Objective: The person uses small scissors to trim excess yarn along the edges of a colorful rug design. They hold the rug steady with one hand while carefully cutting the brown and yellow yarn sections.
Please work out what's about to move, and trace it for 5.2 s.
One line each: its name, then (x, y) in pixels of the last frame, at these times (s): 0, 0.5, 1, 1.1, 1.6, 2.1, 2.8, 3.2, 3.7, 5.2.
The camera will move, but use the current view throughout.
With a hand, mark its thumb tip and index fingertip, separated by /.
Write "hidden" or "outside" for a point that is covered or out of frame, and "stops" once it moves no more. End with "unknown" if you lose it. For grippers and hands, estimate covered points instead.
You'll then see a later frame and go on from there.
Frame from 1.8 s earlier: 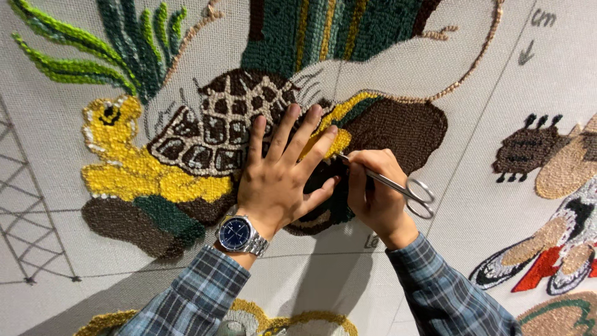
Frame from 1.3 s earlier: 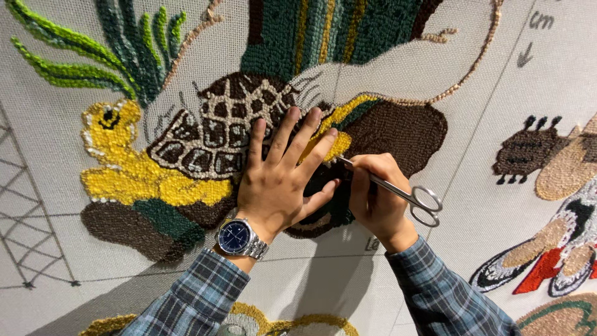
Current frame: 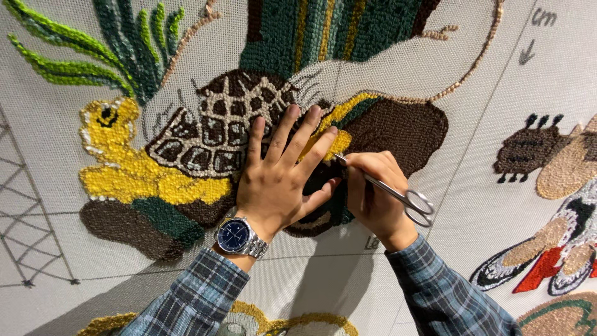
small silver scissors: (386, 189) (391, 188) (392, 189) (389, 187) (382, 183) (385, 182) (390, 184) (393, 184) (393, 183) (393, 177)
right hand: (353, 163)/(350, 157) (356, 161)/(354, 156) (356, 161)/(355, 157) (353, 162)/(353, 156) (350, 163)/(349, 155) (352, 161)/(351, 153) (356, 163)/(354, 154) (360, 159)/(358, 151) stops

